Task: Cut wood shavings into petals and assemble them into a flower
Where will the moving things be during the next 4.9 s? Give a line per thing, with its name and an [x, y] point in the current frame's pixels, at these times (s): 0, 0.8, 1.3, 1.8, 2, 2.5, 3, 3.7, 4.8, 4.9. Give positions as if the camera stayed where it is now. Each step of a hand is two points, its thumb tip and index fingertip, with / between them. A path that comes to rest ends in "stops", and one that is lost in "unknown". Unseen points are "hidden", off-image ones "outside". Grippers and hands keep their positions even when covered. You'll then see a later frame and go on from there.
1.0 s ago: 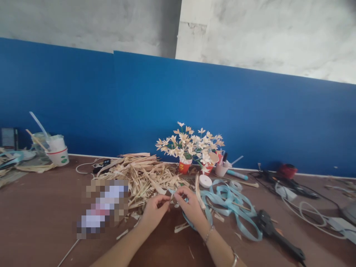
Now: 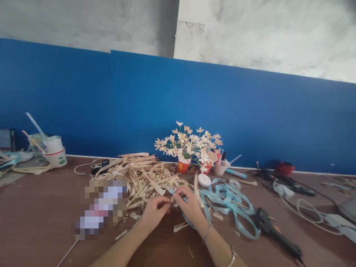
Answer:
black hot glue gun: [270, 229] [270, 229] [266, 224] [278, 219] [278, 213] [216, 195] [193, 192] [196, 195] [181, 208] [181, 208]
small partly assembled wood-shaving flower: [171, 200] [172, 202] [172, 203] [172, 201] [171, 202] [175, 206] [176, 208] [170, 201] [166, 194] [167, 194]
left hand: [170, 205]/[172, 206] [170, 204]/[172, 207] [171, 203]/[172, 205] [171, 203]/[171, 204] [170, 203]/[172, 205] [173, 208]/[175, 210] [174, 210]/[175, 212] [170, 203]/[171, 205] [166, 198]/[167, 200] [166, 198]/[167, 200]
right hand: [175, 194]/[177, 200] [179, 189]/[178, 195] [272, 225]/[268, 219] [276, 227]/[274, 215] [273, 220]/[269, 211] [204, 199]/[205, 200] [183, 201]/[184, 200] [185, 198]/[185, 197] [182, 214]/[180, 212] [183, 213]/[181, 212]

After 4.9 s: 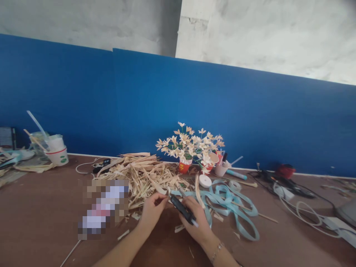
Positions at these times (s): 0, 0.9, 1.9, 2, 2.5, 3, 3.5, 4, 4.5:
black hot glue gun: [183, 210] [184, 210] [264, 221] [265, 223] stops
right hand: [184, 214]/[182, 213] [185, 213]/[183, 212] [273, 233]/[273, 228] [272, 231]/[270, 226] [170, 203]/[170, 202] [175, 197]/[171, 196] stops

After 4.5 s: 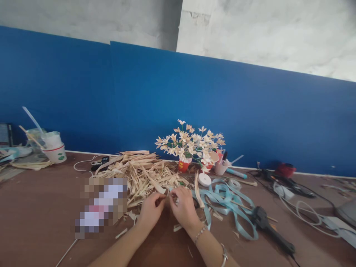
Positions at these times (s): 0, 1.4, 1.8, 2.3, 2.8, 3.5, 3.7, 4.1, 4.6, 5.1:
black hot glue gun: [266, 225] [266, 225] [266, 225] [266, 225] [266, 225] [266, 225] [262, 221] [259, 214] [253, 202] [181, 210]
right hand: [173, 196]/[170, 197] [174, 193]/[171, 194] [173, 195]/[170, 197] [172, 195]/[169, 196] [174, 192]/[172, 195] [255, 209]/[252, 207] [270, 228]/[267, 223] unknown

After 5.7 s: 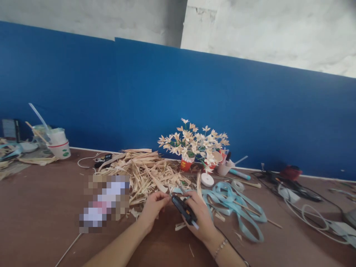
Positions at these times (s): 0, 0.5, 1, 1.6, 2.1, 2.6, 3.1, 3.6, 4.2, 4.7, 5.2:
black hot glue gun: [184, 210] [185, 210] [186, 208] [230, 200] [245, 210] [261, 220] [277, 231] stops
right hand: [188, 215]/[185, 210] [188, 214]/[185, 210] [185, 210]/[184, 209] [233, 213]/[227, 201] unknown

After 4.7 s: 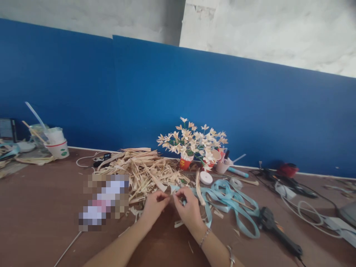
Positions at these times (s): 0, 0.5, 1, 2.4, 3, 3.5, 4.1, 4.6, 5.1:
black hot glue gun: [273, 227] [273, 227] [273, 227] [273, 227] [273, 227] [273, 227] [273, 227] [275, 222] [268, 206]
right hand: [177, 196]/[177, 198] [178, 197]/[176, 200] [178, 196]/[177, 191] [178, 196]/[177, 197] [179, 195]/[177, 197] [180, 193]/[179, 196] [227, 190]/[225, 188] [275, 231]/[276, 225] [256, 207]/[256, 204]

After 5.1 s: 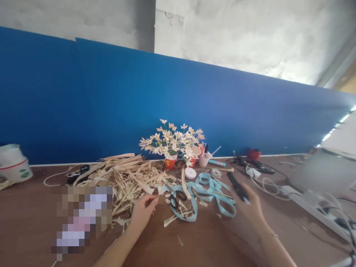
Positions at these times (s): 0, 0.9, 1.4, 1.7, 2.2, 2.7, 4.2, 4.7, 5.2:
black hot glue gun: [238, 187] [168, 204] [168, 205] [167, 205] [168, 204] [168, 204] [178, 189] [231, 194] [240, 202]
right hand: [231, 190]/[231, 188] [171, 207]/[168, 203] [170, 206]/[168, 203] [170, 206]/[168, 203] [170, 206]/[168, 202] [171, 206]/[169, 203] [174, 194]/[174, 197] [237, 205]/[233, 197] [249, 208]/[249, 207]

